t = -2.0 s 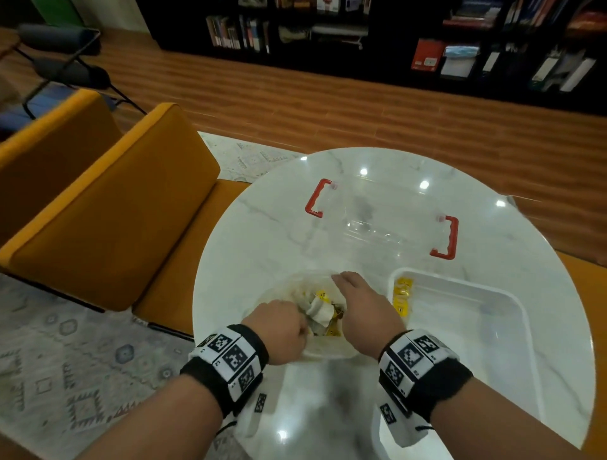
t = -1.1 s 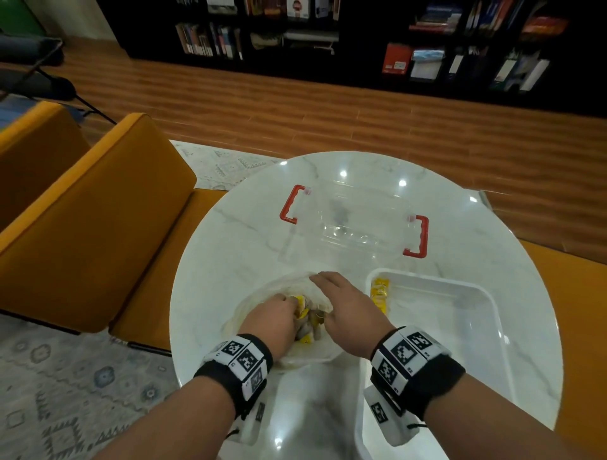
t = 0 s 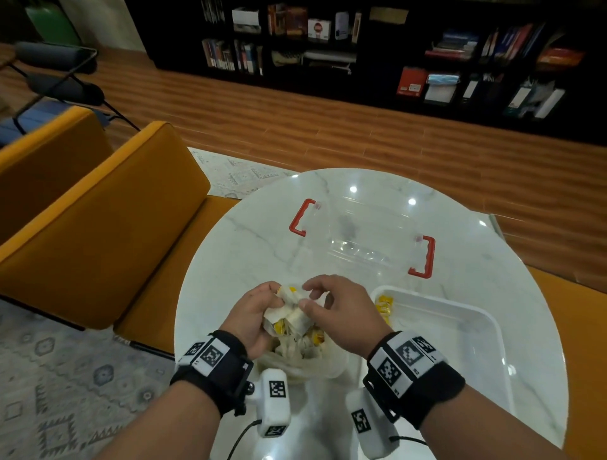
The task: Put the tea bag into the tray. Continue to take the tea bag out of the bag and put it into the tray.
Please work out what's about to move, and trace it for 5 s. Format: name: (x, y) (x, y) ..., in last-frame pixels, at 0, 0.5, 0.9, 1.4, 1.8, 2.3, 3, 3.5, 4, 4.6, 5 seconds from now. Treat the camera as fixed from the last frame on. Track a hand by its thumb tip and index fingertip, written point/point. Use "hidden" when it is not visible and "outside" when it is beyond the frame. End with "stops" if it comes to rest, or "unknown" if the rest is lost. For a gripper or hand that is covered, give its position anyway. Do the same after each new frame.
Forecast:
bunch of tea bags: (287, 315) (294, 317) (289, 315) (296, 309) (286, 311) (292, 302) (300, 316) (300, 322) (299, 321) (299, 306) (317, 304)
tea bag with yellow tag: hidden hidden (316, 291) (327, 281) (311, 297) (308, 287) (383, 307) (374, 341) (375, 336) hidden hidden
tea bag with yellow tag: hidden hidden hidden hidden hidden hidden hidden hidden hidden (313, 316) (324, 306)
left hand: (285, 305)/(284, 300) (303, 293)/(304, 291) (291, 298)/(291, 289) (312, 290)/(312, 290) (302, 294)/(296, 289) (312, 293)/(317, 294) (317, 300)/(320, 298) (318, 306)/(319, 304) (316, 304)/(317, 300) (308, 284)/(308, 284) (338, 304)/(342, 303)
right hand: (301, 298)/(301, 288) (312, 301)/(315, 303) (324, 285)/(329, 289) (336, 279)/(341, 283) (321, 292)/(320, 299) (315, 292)/(309, 297) (395, 304)/(393, 303) (386, 335)/(387, 337) (389, 323)/(395, 326) (319, 310)/(326, 315) (342, 297)/(346, 306)

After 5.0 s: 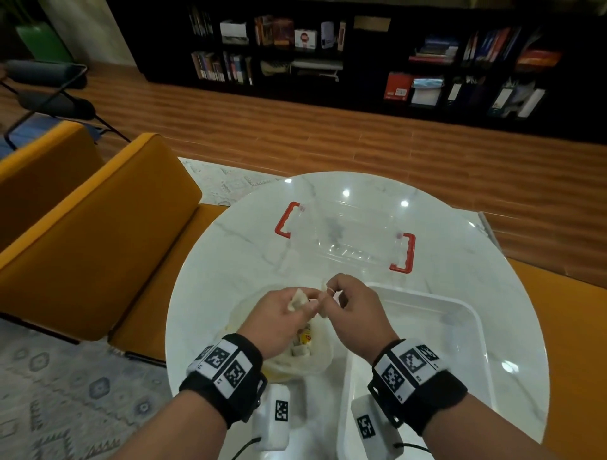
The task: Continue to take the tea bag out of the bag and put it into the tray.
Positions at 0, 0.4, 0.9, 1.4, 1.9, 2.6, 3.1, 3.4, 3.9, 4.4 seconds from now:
bunch of tea bags: (299, 301) (293, 294) (321, 302) (321, 311) (324, 320) (336, 328) (343, 334) (309, 324) (302, 318) (297, 326)
tea bag with yellow tag: (306, 302) (317, 290) (369, 301) (366, 340) (364, 337) (365, 330) (365, 328) (367, 334) stops
tea bag with yellow tag: hidden hidden hidden hidden hidden hidden hidden hidden (305, 302) (329, 285)
left hand: (319, 299)/(324, 298) (317, 291)/(321, 294) (339, 306)/(335, 310) (338, 316)/(334, 321) (339, 323)/(333, 329) (360, 341)/(341, 345) (360, 339)/(341, 341) (314, 275)/(325, 299) (285, 269)/(325, 294) (292, 269)/(312, 300)
right hand: (322, 293)/(326, 300) (325, 291)/(328, 282) (377, 298)/(376, 301) (370, 336)/(374, 337) (363, 344)/(374, 342) (368, 332)/(376, 331) (365, 327)/(374, 310) (365, 305)/(369, 294) (309, 312)/(306, 303) (342, 272)/(341, 278)

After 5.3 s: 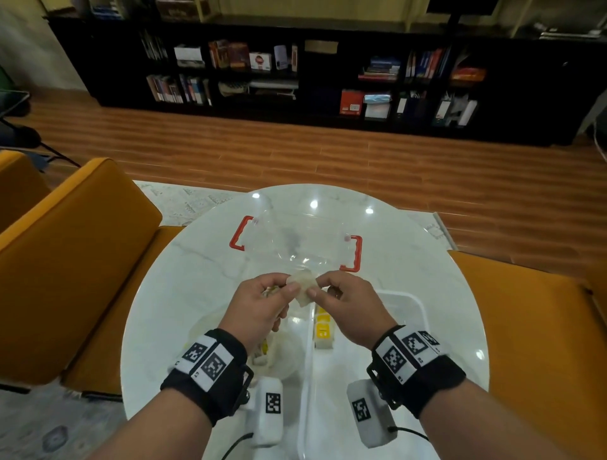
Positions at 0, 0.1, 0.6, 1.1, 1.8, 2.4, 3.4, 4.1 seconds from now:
bunch of tea bags: (272, 295) (274, 295) (276, 292) (292, 321) (296, 326) (273, 326) (282, 334) (286, 302)
tea bag with yellow tag: (303, 286) (305, 286) (308, 287) (326, 329) (323, 341) stops
tea bag with yellow tag: hidden hidden hidden hidden hidden hidden (292, 310) (308, 292)
left hand: (296, 282)/(301, 285) (298, 282)/(303, 285) (302, 280)/(304, 285) (310, 319)/(306, 323) (312, 323)/(307, 328) (255, 281)/(291, 301) (287, 294)/(298, 300) (322, 297)/(319, 299)
right hand: (308, 289)/(309, 294) (308, 293)/(314, 292) (305, 300)/(309, 287) (333, 329)/(336, 340) (331, 337)/(334, 338) (310, 310)/(312, 311) (300, 301)/(299, 303) (314, 282)/(311, 276)

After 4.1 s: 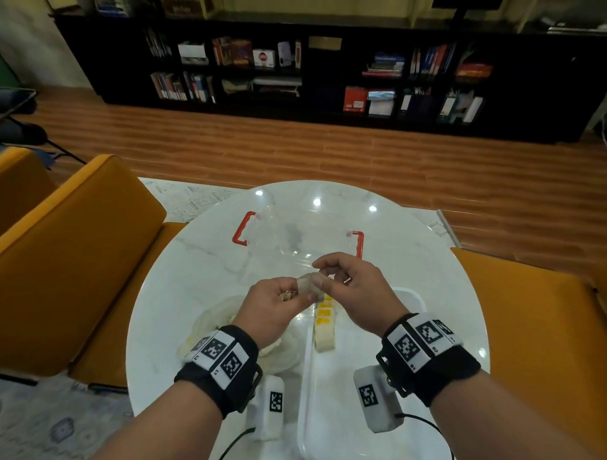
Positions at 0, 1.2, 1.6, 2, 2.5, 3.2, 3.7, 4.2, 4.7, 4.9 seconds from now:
bunch of tea bags: (287, 295) (293, 326) (288, 326) (282, 325) (274, 323) (278, 329) (280, 326) (284, 296) (301, 293) (297, 288)
tea bag with yellow tag: (309, 285) (322, 341) (323, 335) (322, 332) (323, 344) stops
tea bag with yellow tag: hidden hidden hidden hidden hidden (284, 317) (317, 313) (304, 297) (330, 283) (340, 290)
left hand: (322, 291)/(320, 292) (311, 324)/(303, 326) (314, 329)/(303, 325) (316, 331)/(305, 328) (265, 278)/(291, 300) (270, 281)/(297, 300) (278, 284)/(288, 297) (310, 294)/(303, 286) (327, 299)/(318, 274) (330, 294)/(313, 256)
right hand: (314, 276)/(312, 270) (331, 328)/(329, 331) (321, 336)/(334, 332) (329, 334)/(331, 331) (313, 306)/(313, 303) (292, 309)/(291, 308) (309, 260)/(314, 259) (318, 244)/(318, 242) (335, 239)/(336, 236) (344, 230)/(344, 225)

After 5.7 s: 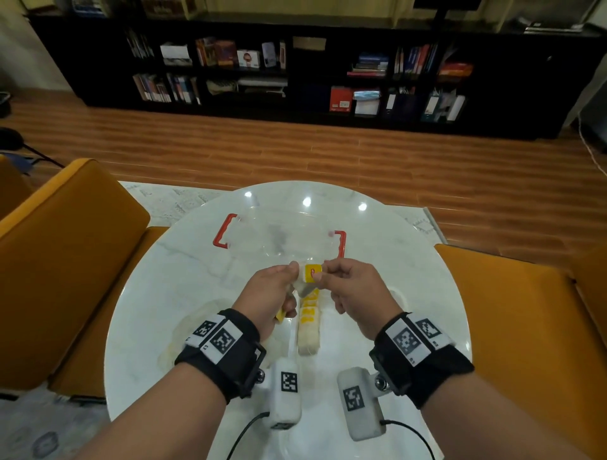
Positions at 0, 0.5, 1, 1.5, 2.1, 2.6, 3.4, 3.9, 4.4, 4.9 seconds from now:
bunch of tea bags: (282, 311) (286, 317) hidden hidden hidden hidden (271, 318) hidden hidden hidden
tea bag with yellow tag: (309, 277) (310, 280) (309, 282) (319, 329) (305, 350) (304, 345) (305, 348) stops
tea bag with yellow tag: hidden hidden hidden hidden hidden hidden (279, 321) (281, 320) (311, 312) (311, 307)
left hand: (296, 261)/(306, 278) (310, 270)/(317, 283) (306, 278)/(306, 256) (292, 316)/(286, 312) (295, 335)/(286, 325) (293, 312)/(282, 329) (254, 282)/(281, 295) (279, 297)/(298, 304) (322, 315)/(310, 308) (315, 307)/(312, 313)
right hand: (314, 275)/(317, 277) (309, 281)/(313, 290) (311, 281)/(311, 282) (319, 323)/(324, 323) (309, 345)/(314, 347) (310, 336)/(319, 336) (285, 335)/(276, 315) (295, 311)/(289, 312) (323, 297)/(327, 302) (312, 301)/(313, 294)

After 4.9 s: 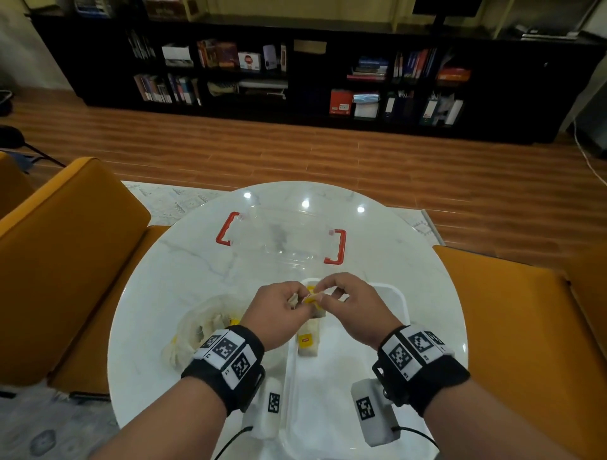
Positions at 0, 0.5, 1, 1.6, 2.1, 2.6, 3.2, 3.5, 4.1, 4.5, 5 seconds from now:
tea bag with yellow tag: (313, 302) (313, 299) (317, 293) (317, 294) (311, 349) (305, 349) (307, 346) (306, 352) (306, 352) (306, 352) hidden
tea bag with yellow tag: (293, 300) (288, 301) (287, 304) (288, 298) hidden hidden hidden (282, 323) (301, 320) (310, 323) (307, 356)
left hand: (317, 301)/(313, 308) (311, 297)/(310, 306) (313, 301)/(314, 298) (312, 297)/(307, 298) (295, 329)/(288, 333) (295, 332)/(288, 331) (299, 315)/(287, 333) (261, 286)/(308, 312) (316, 323)/(318, 313) (317, 329)/(312, 335) (294, 338)/(282, 351)
right hand: (314, 295)/(315, 289) (317, 286)/(315, 289) (322, 285)/(318, 290) (324, 285)/(320, 289) (315, 339)/(317, 343) (312, 340)/(315, 339) (309, 332)/(319, 333) (299, 317)/(295, 312) (304, 316)/(307, 317) (315, 316)/(313, 322) (315, 348)/(313, 351)

